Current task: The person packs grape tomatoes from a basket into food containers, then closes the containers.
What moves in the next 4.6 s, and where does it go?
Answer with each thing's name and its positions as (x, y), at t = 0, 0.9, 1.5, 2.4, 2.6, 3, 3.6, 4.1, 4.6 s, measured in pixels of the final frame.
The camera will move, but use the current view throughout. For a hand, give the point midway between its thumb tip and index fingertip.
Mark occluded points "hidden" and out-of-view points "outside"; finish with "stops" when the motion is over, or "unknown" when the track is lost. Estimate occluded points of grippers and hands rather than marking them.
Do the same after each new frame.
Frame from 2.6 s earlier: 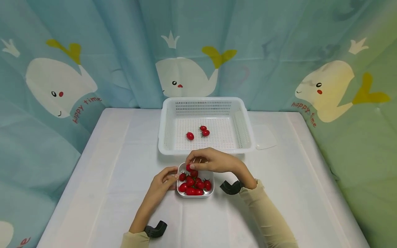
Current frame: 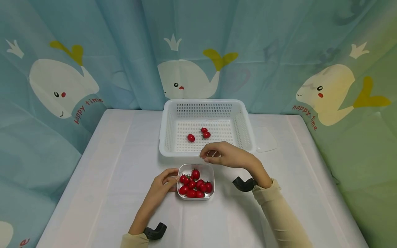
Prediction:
red grape tomato: (207, 135) (207, 135) (207, 135) (206, 137) (206, 137) (205, 136) (207, 135) (212, 137) (215, 145)
right hand: (203, 161) (206, 130) (206, 133) (204, 139) (204, 139) (203, 137) (204, 135) (212, 137) (215, 147)

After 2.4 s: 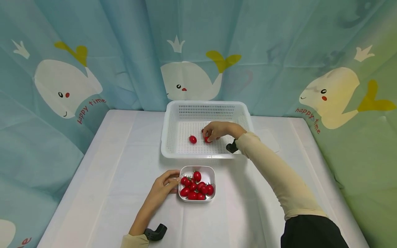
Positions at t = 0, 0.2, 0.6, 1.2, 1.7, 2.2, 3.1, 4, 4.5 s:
red grape tomato: (208, 139) (208, 139) (207, 138) (209, 136) (215, 139) (217, 147) (206, 174) (196, 184) (197, 184)
right hand: (206, 141) (206, 141) (205, 138) (206, 137) (214, 139) (217, 149) (206, 175) (194, 184) (196, 186)

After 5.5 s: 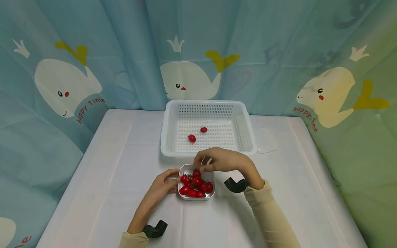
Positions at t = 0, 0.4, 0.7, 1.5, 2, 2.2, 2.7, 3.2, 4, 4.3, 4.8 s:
red grape tomato: (203, 130) (203, 130) (203, 130) (203, 130) (203, 130) (204, 130) (204, 130) (204, 130) (205, 127) (205, 132) (203, 150)
right hand: (199, 169) (200, 153) (202, 140) (203, 122) (204, 127) (203, 128) (205, 133) (205, 133) (205, 131) (205, 136) (203, 154)

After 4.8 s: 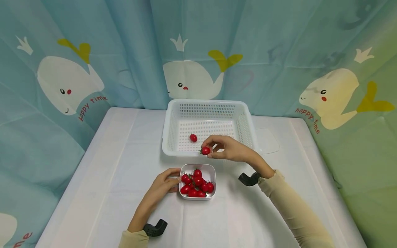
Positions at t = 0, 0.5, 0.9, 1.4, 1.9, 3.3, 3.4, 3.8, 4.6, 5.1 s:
red grape tomato: (205, 150) (202, 166) (197, 175) (194, 180) (192, 183) stops
right hand: (205, 153) (201, 170) (196, 178) (193, 183) (192, 186) (192, 169) (192, 165) (191, 148) (193, 132) (194, 137)

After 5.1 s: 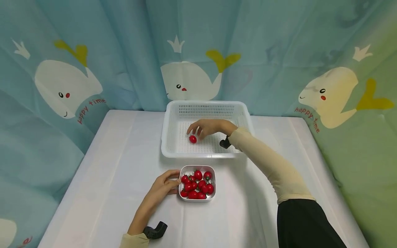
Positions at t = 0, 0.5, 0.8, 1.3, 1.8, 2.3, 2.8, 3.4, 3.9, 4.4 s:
red grape tomato: (193, 139) (194, 140) (196, 139) (195, 135) (199, 139) (201, 150) (200, 162) (198, 173) (196, 178) (192, 183)
right hand: (193, 138) (194, 143) (195, 142) (195, 137) (198, 141) (201, 152) (201, 165) (198, 175) (195, 181) (192, 185)

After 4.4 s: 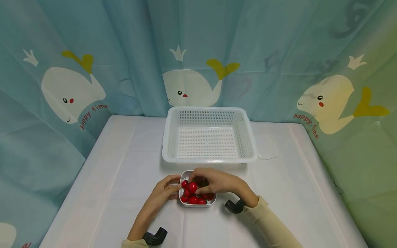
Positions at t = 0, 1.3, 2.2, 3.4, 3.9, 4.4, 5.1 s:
clear plastic container lid: (265, 147) (265, 147) (265, 147) (265, 147) (267, 147) (270, 151) (279, 162)
left hand: (181, 181) (181, 180) (240, 189) (265, 165) unknown
right hand: (192, 189) (203, 188) (251, 173) (283, 149) (282, 150) (285, 154) (299, 164)

